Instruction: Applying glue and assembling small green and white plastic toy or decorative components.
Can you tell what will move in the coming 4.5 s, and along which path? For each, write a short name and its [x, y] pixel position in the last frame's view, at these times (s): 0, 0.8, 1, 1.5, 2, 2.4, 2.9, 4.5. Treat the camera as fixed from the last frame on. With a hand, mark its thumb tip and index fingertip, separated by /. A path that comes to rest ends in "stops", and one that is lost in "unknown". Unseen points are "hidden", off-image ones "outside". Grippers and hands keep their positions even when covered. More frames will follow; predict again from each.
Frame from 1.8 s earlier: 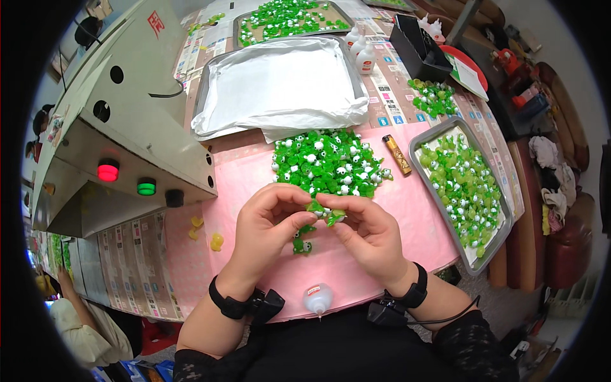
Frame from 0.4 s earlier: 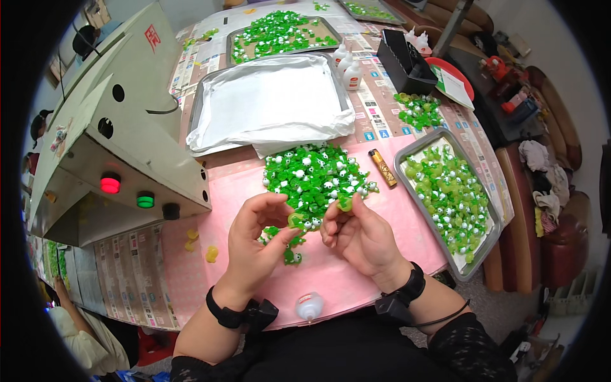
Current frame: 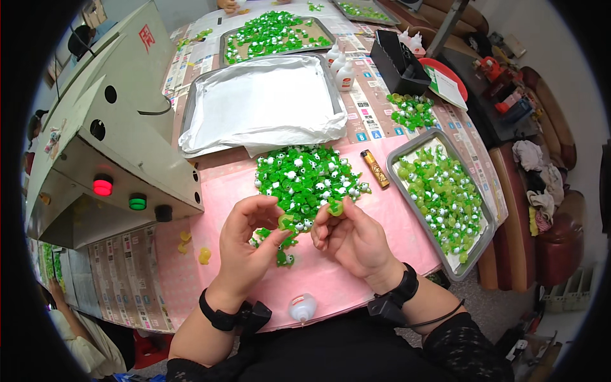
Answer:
green toy turtle with shell: [291, 224] [288, 225] [288, 226] [291, 236] [383, 202] hidden hidden hidden
green toy turtle with shell: [335, 206] [347, 237] [345, 236] [310, 238] [398, 212] hidden hidden hidden
left hand: [286, 230]/[273, 200] [287, 231]/[275, 202] [288, 233]/[277, 205] [296, 241]/[289, 214] [282, 227]/[277, 195] [236, 194]/[237, 178] [162, 303]/[162, 289] [273, 346]/[272, 346]
right hand: [350, 198]/[321, 216] [348, 212]/[358, 251] [344, 213]/[356, 253] [322, 223]/[298, 237] [376, 208]/[375, 202] [422, 197]/[425, 179] [446, 220]/[448, 207] [374, 270]/[387, 261]

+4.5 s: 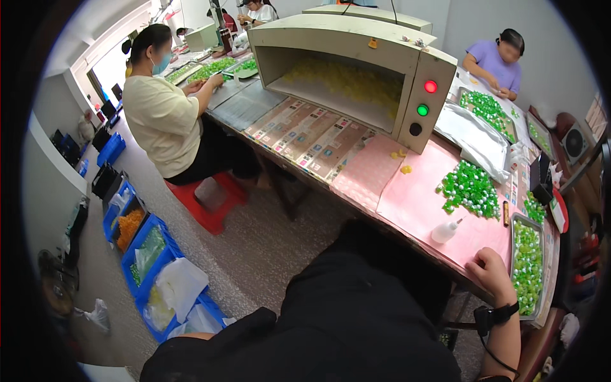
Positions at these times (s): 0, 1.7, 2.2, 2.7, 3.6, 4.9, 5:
left hand: [320, 284]/[313, 285] [287, 270]/[283, 281] [297, 272]/[293, 282] [288, 271]/[288, 276] [308, 294]/[308, 297] [387, 159]/[388, 158] [392, 166]/[393, 166]
right hand: [469, 265]/[479, 266] [438, 341]/[438, 333] [435, 340]/[433, 337] [469, 292]/[472, 297] [470, 293]/[483, 295] [465, 249]/[464, 251] [470, 250]/[468, 252]

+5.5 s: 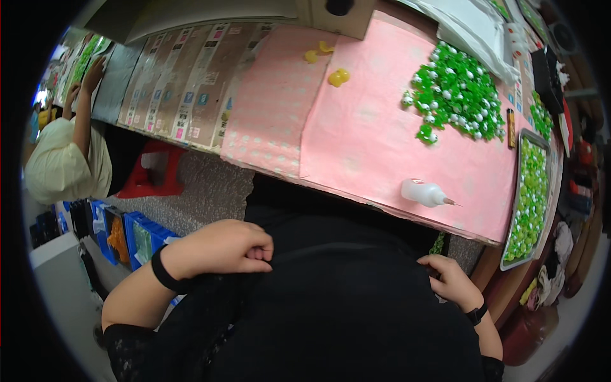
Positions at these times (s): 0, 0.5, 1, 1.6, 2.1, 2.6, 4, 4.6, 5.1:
white glue bottle with needle tip: [423, 193] [423, 193] [423, 193] [423, 193] [423, 193] [424, 194] [479, 174] [501, 166] [493, 188]
yellow translucent plastic shell: [310, 56] [310, 56] [310, 56] [310, 56] [310, 56] [311, 56] [393, 139] [414, 155] [406, 164]
left hand: [265, 269]/[264, 257] [274, 275]/[292, 253] [309, 229]/[318, 220] [276, 225]/[275, 212] [277, 104]/[281, 100] [320, 62]/[310, 46] [384, 131]/[396, 123] [406, 146]/[418, 141] [397, 160]/[411, 148]
right hand: [424, 276]/[419, 265] [419, 272]/[410, 253] [413, 261]/[414, 248] [413, 262]/[412, 248] [455, 243]/[464, 224] [414, 222]/[432, 181] [471, 183]/[474, 164] [492, 176]/[495, 158] [470, 199]/[490, 178]

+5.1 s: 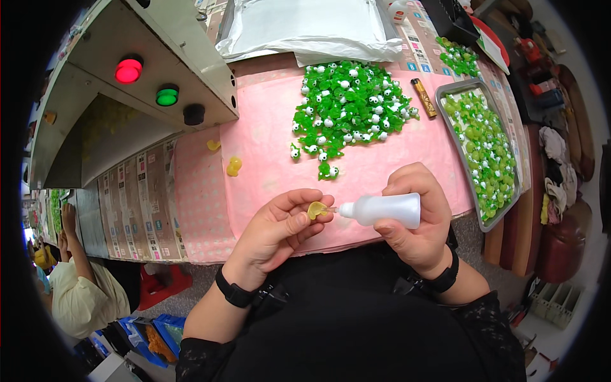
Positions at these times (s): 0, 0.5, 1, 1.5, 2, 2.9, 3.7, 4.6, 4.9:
white glue bottle with needle tip: [384, 210] [377, 222] [374, 221] [382, 213] [383, 216] [384, 193] [328, 238] stops
yellow translucent plastic shell: [317, 210] [314, 214] [314, 215] [314, 214] [314, 215] [314, 214] [287, 175] [315, 196] [312, 195]
green turtle body with white head: [330, 172] [330, 172] [330, 172] [330, 172] [330, 172] [330, 172] [330, 172] [316, 190] [312, 188]
left hand: [304, 214]/[317, 192] [301, 217]/[315, 196] [301, 217]/[315, 198] [300, 215]/[316, 199] [302, 214]/[318, 200] [299, 209]/[321, 201] [270, 174]/[288, 159] [310, 196]/[314, 169] [307, 191]/[312, 167]
right hand: [371, 226]/[389, 191] [363, 233]/[383, 202] [358, 231]/[380, 203] [366, 224]/[388, 198] [367, 225]/[388, 200] [374, 209]/[387, 181] [345, 199]/[345, 177] [324, 202]/[327, 190] [325, 203]/[328, 193]

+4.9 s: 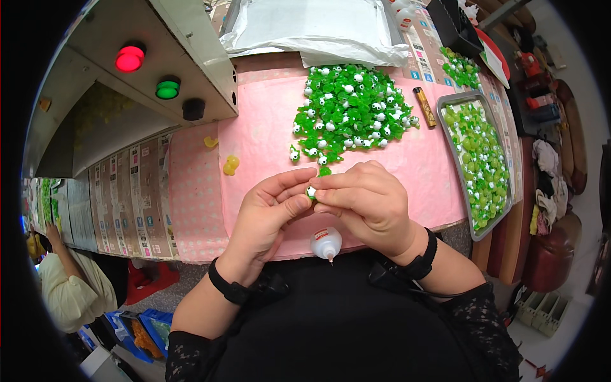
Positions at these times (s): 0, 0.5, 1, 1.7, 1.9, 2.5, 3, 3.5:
yellow translucent plastic shell: [310, 199] [317, 201] [321, 216] [323, 230] [323, 229] [323, 222] [327, 224] [327, 226]
green turtle body with white head: [312, 193] [320, 196] [323, 210] [324, 226] [324, 225] [324, 218] [329, 220] [329, 222]
left hand: [306, 195]/[311, 171] [309, 198]/[301, 176] [315, 220]/[307, 212] [316, 235]/[308, 227] [318, 233]/[309, 228] stops
right hand: [324, 209]/[328, 199] [326, 206]/[324, 188] [330, 221]/[330, 208] [335, 234]/[336, 225] [335, 231]/[335, 223] [334, 229]/[332, 215] [334, 232]/[332, 216] [334, 233]/[333, 220]

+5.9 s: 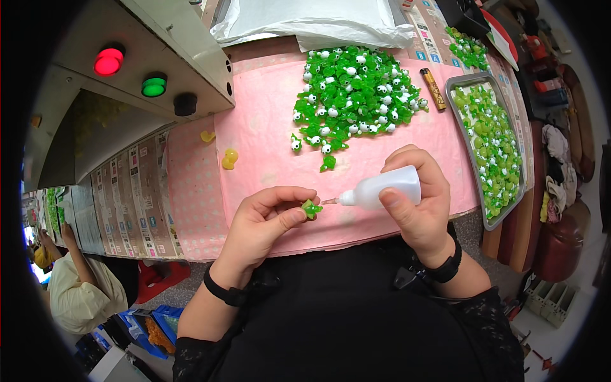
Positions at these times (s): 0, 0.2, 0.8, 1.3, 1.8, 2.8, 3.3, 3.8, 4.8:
white glue bottle with needle tip: [384, 189] [383, 190] [387, 181] [389, 175] [370, 193] [326, 237] stops
yellow translucent plastic shell: [310, 212] [310, 213] [310, 213] [295, 204] [281, 197] [291, 198] [291, 201] [299, 199] [319, 194]
green turtle body with white head: [311, 208] [311, 209] [311, 210] [296, 201] [281, 194] [291, 195] [291, 198] [300, 196] [319, 191]
left hand: [301, 213]/[309, 193] [301, 213]/[309, 193] [302, 214]/[309, 194] [288, 202]/[296, 186] [269, 195]/[269, 180] [280, 198]/[279, 186] [281, 198]/[279, 186] unknown

